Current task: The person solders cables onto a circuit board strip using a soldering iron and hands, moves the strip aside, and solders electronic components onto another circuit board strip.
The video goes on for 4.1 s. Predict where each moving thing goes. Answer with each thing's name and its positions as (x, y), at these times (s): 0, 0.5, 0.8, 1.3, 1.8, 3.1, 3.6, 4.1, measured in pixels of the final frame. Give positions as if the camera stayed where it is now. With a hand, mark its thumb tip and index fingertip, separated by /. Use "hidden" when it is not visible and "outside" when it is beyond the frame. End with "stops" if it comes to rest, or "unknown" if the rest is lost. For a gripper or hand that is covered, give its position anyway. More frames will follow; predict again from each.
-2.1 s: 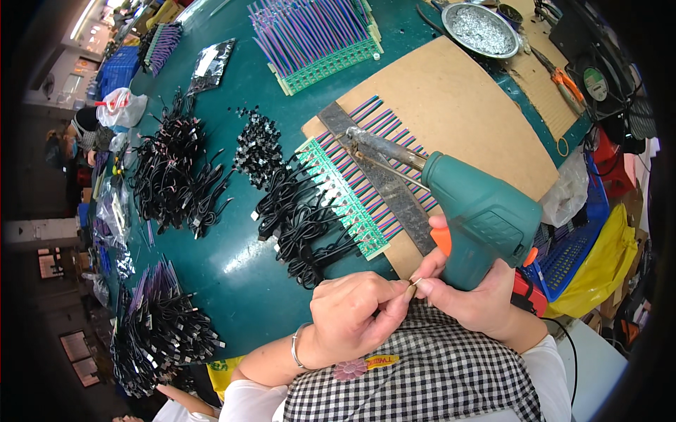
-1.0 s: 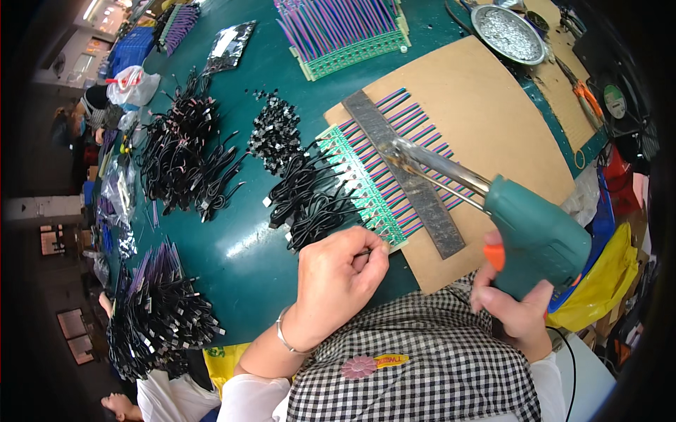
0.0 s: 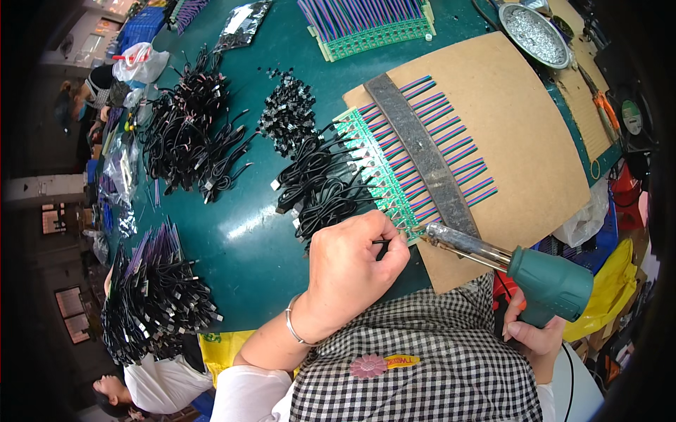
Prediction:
green soldering gun: (544, 281) (547, 279) (553, 274) (557, 271) (558, 279) (560, 280) (555, 281) (568, 269)
right hand: (509, 328)/(523, 286) (512, 324)/(525, 293) (519, 322)/(531, 275) (521, 323)/(534, 272) (522, 326)/(539, 271) (528, 323)/(542, 275) (519, 327)/(536, 274) (529, 323)/(546, 263)

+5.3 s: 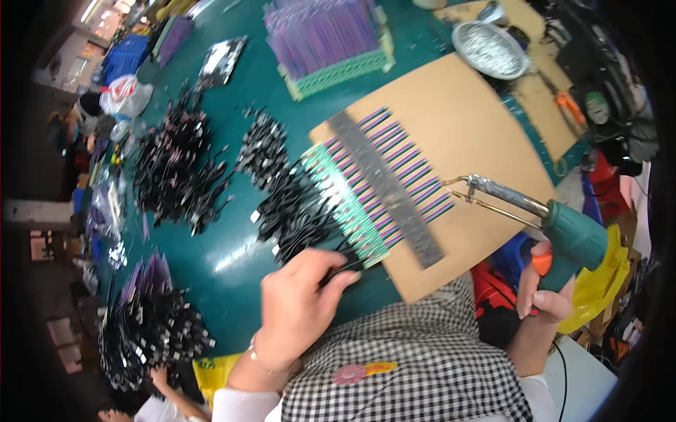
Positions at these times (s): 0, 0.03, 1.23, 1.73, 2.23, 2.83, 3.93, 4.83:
green soldering gun: (570, 232) (575, 228) (533, 163) (381, 187) (535, 142) (517, 159) (473, 177) (449, 206)
green circuit board strip with purple wires: (344, 204) (344, 204) (344, 204) (344, 207) (122, 242) (118, 327) hidden hidden
green circuit board strip with purple wires: hidden hidden hidden hidden hidden hidden (341, 77) (357, 212)
dark flat metal bar: (387, 187) (387, 187) (387, 187) (347, 140) (467, 136) (460, 144) (443, 130) (384, 168)
left hand: (350, 278)/(338, 265) (346, 281)/(331, 264) (331, 256)/(302, 199) (324, 246)/(304, 203) (155, 277)/(105, 236) (116, 346)/(102, 342) (309, 93)/(292, 102) (322, 163)/(321, 168)
right hand: (538, 297)/(538, 243) (544, 289)/(544, 235) (481, 216)/(517, 173) (400, 228)/(407, 178) (489, 190)/(522, 161) (478, 195)/(523, 149) (470, 217)/(497, 172) (428, 239)/(455, 195)

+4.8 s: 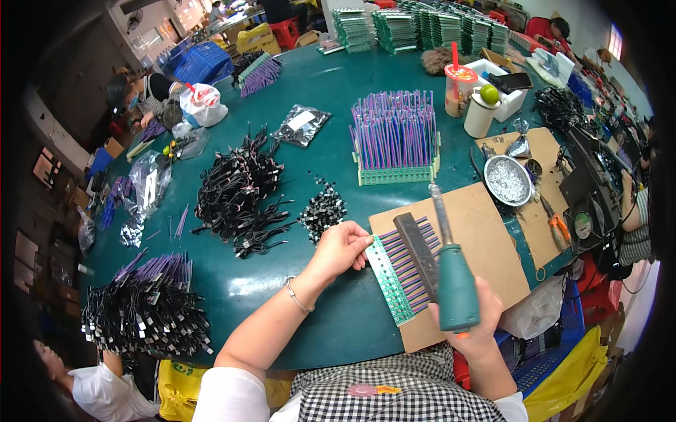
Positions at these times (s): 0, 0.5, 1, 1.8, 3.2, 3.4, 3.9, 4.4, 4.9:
green soldering gun: (456, 285) (421, 285) (424, 281) (490, 261) (475, 251) (486, 261) (476, 273) (470, 274) (473, 269)
dark flat metal bar: (418, 253) (405, 239) (406, 240) (419, 267) stops
left hand: (370, 238)/(367, 242) (375, 240)/(373, 243) (374, 238)/(374, 240) (333, 254)/(330, 248) (364, 248)/(365, 253) stops
right hand: (437, 305)/(462, 278) (419, 301)/(438, 273) (420, 299)/(441, 270) (456, 295)/(479, 260) (441, 293)/(458, 260) (450, 299)/(472, 269) (444, 310)/(460, 285) stops

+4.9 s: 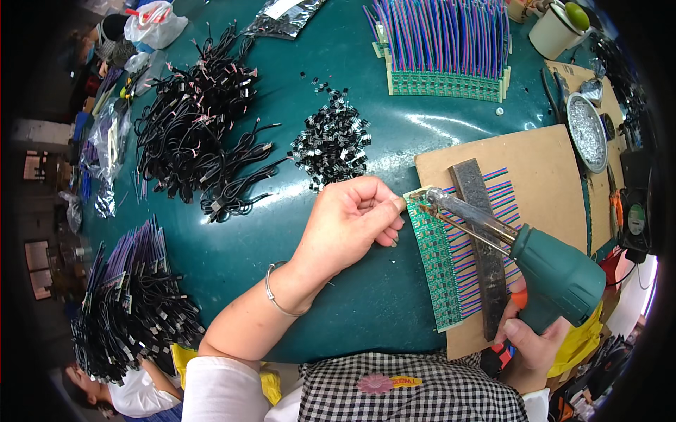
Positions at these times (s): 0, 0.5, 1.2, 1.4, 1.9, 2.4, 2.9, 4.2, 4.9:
green soldering gun: (555, 269) (551, 269) (549, 265) (549, 270) (597, 259) (630, 218) (630, 255) (580, 275) (550, 278)
small black electronic component: hidden hidden hidden hidden hidden hidden (352, 184) (405, 215) (407, 212)
left hand: (401, 200)/(400, 212) (399, 200)/(401, 212) (400, 201)/(400, 211) (399, 201)/(399, 211) (401, 198)/(401, 208) (382, 200)/(383, 210) (346, 183)/(347, 182) (399, 206)/(392, 202) (403, 210)/(388, 197)
right hand: (509, 324)/(528, 278) (505, 323)/(521, 288) (505, 323)/(523, 279) (503, 325)/(519, 284) (551, 316)/(562, 263) (605, 233)/(611, 217) (597, 286)/(604, 252) (537, 329)/(552, 276) (503, 336)/(520, 283)

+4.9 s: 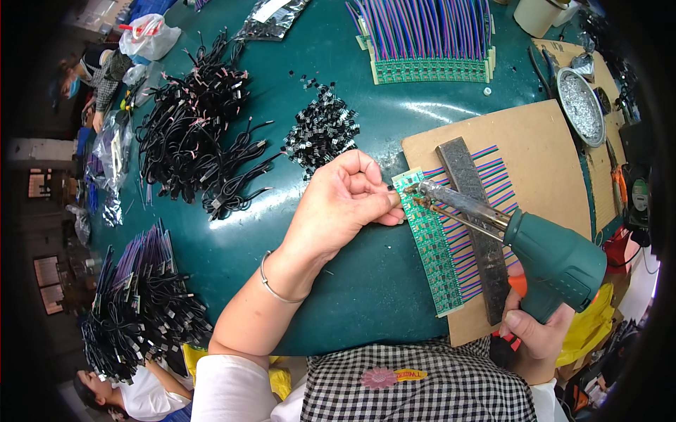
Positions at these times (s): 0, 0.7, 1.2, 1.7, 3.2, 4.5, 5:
green soldering gun: (551, 256) (552, 263) (550, 260) (580, 251) (579, 263) (558, 264) (555, 264)
left hand: (395, 195)/(379, 183) (394, 193)/(377, 184) (394, 193)/(377, 184) (394, 193)/(377, 184) (395, 211)/(399, 209) (398, 206)/(380, 188) (399, 205)/(379, 188)
right hand: (506, 320)/(521, 264) (508, 321)/(520, 282) (504, 317)/(521, 275) (537, 309)/(551, 260) (537, 318)/(557, 262) (512, 327)/(533, 266) (510, 326)/(531, 268)

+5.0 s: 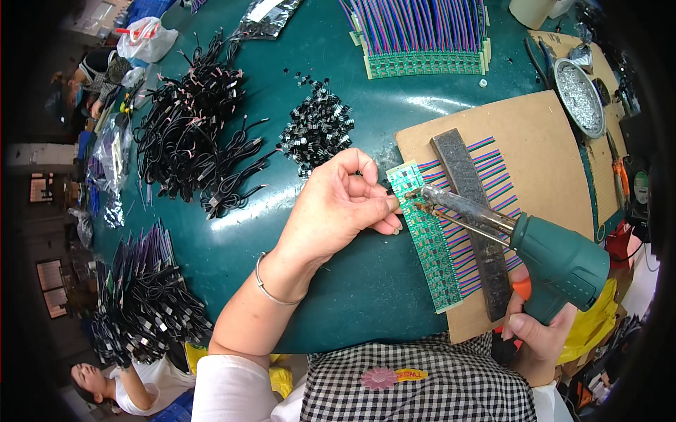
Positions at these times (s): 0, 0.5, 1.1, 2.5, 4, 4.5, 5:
green soldering gun: (556, 257) (550, 263) (549, 254) (638, 217) (585, 265) (574, 272) (562, 273)
small black electronic component: hidden hidden hidden (331, 164) (400, 215) stops
left hand: (393, 200)/(372, 182) (391, 200)/(370, 183) (393, 198)/(372, 181) (327, 167)/(327, 157) (393, 208)/(384, 203) (396, 207)/(379, 194) (397, 210)/(376, 197)
right hand: (510, 323)/(531, 262) (504, 321)/(521, 280) (505, 317)/(524, 264) (608, 256)/(615, 217) (543, 327)/(559, 272) (527, 329)/(545, 276) (514, 333)/(535, 275)

